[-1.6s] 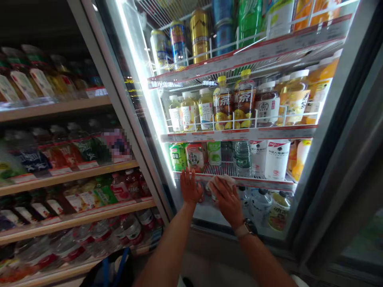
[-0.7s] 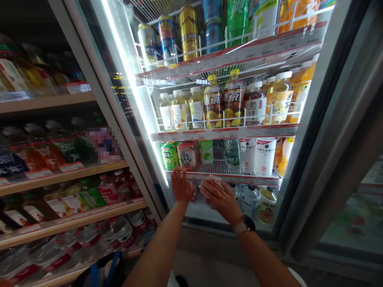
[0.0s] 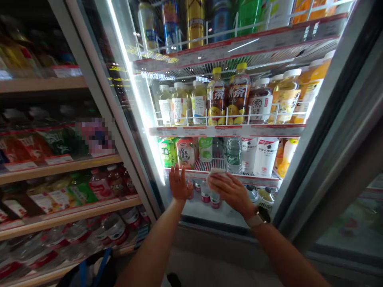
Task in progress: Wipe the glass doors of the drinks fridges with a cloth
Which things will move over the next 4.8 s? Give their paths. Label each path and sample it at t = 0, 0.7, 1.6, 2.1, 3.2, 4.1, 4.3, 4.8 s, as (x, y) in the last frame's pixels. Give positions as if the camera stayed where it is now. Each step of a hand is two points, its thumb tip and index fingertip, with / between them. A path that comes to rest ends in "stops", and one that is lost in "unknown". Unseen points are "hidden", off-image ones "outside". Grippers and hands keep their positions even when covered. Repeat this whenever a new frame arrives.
white cleaning cloth: (217, 179) (235, 176) (204, 183) (230, 175) (236, 171) (240, 172) (206, 185) (235, 174)
right hand: (218, 188)/(207, 184) (231, 186)/(224, 175) (207, 194)/(197, 185) (223, 185)/(220, 171) (228, 182)/(228, 166) (233, 182)/(230, 168) (209, 194)/(199, 185) (228, 184)/(224, 170)

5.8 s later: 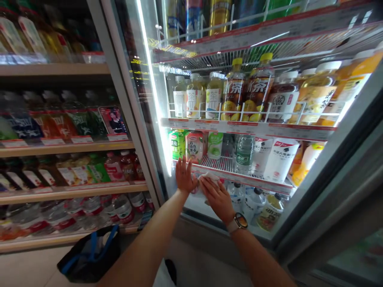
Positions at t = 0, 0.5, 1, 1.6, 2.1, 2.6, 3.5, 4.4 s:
white cleaning cloth: (208, 180) (234, 173) (262, 174) (222, 179) (228, 179) (265, 175) (262, 173) (235, 174)
right hand: (210, 193)/(200, 183) (228, 184)/(227, 169) (251, 183)/(253, 165) (224, 189)/(215, 178) (226, 190)/(219, 176) (252, 184)/(255, 166) (248, 181)/(253, 164) (227, 185)/(226, 170)

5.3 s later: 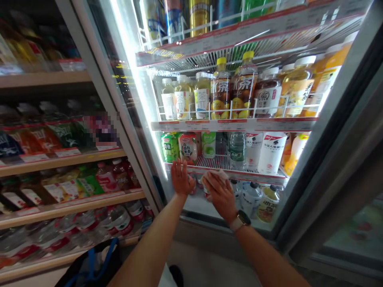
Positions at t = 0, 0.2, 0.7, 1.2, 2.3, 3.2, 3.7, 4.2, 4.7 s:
white cleaning cloth: (214, 179) (207, 182) (231, 172) (227, 171) (265, 170) (257, 168) (205, 183) (253, 167) (205, 182)
right hand: (214, 189)/(205, 179) (209, 193)/(198, 185) (225, 184)/(219, 170) (225, 183)/(218, 171) (249, 178)/(251, 162) (244, 177)/(243, 161) (207, 194)/(196, 186) (239, 175)/(239, 159) (207, 193)/(196, 183)

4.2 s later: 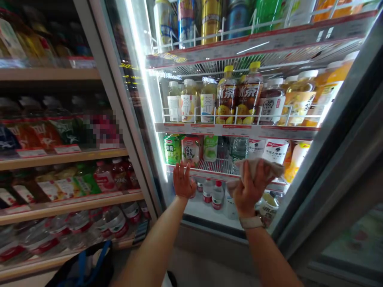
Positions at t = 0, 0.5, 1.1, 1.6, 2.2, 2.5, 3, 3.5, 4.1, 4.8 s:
white cleaning cloth: (256, 172) (207, 185) (213, 185) (194, 201) (152, 172) (161, 168) (148, 165) (142, 168) (154, 168) (151, 167)
left hand: (191, 179)/(188, 165) (191, 178)/(187, 165) (192, 179)/(187, 165) (183, 195)/(194, 194) (153, 170)/(152, 164) (166, 173)/(161, 158) (156, 166)/(143, 154) (152, 167)/(139, 159) (161, 169)/(151, 159) (157, 167)/(148, 156)
right hand: (242, 180)/(243, 164) (208, 197)/(198, 186) (213, 195)/(207, 183) (202, 202)/(200, 178) (200, 207)/(192, 194) (217, 185)/(206, 174) (194, 163)/(184, 150) (191, 166)/(185, 150) (188, 167)/(184, 153) (189, 167)/(182, 153)

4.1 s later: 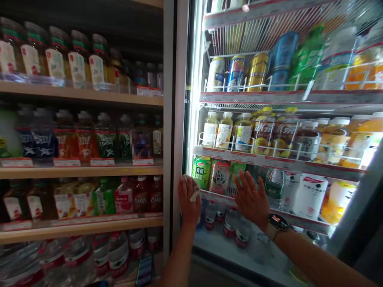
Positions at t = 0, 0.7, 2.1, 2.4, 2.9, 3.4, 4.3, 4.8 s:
white cleaning cloth: (191, 190) (191, 188) (194, 190) (218, 202) (204, 195) (187, 192) (189, 193) (206, 193)
left hand: (196, 192)/(191, 180) (195, 189)/(189, 176) (200, 189)/(189, 177) (220, 204)/(220, 190) (211, 197)/(204, 184) (192, 191)/(184, 179) (195, 195)/(188, 184) (210, 198)/(209, 186)

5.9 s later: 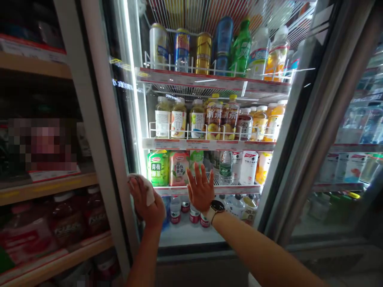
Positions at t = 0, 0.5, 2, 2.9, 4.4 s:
white cleaning cloth: (144, 190) (159, 186) (159, 187) (177, 186) (176, 188)
left hand: (153, 191)/(139, 179) (166, 192)/(158, 180) (167, 192)/(160, 180) (180, 192)/(177, 179) (180, 195)/(178, 181)

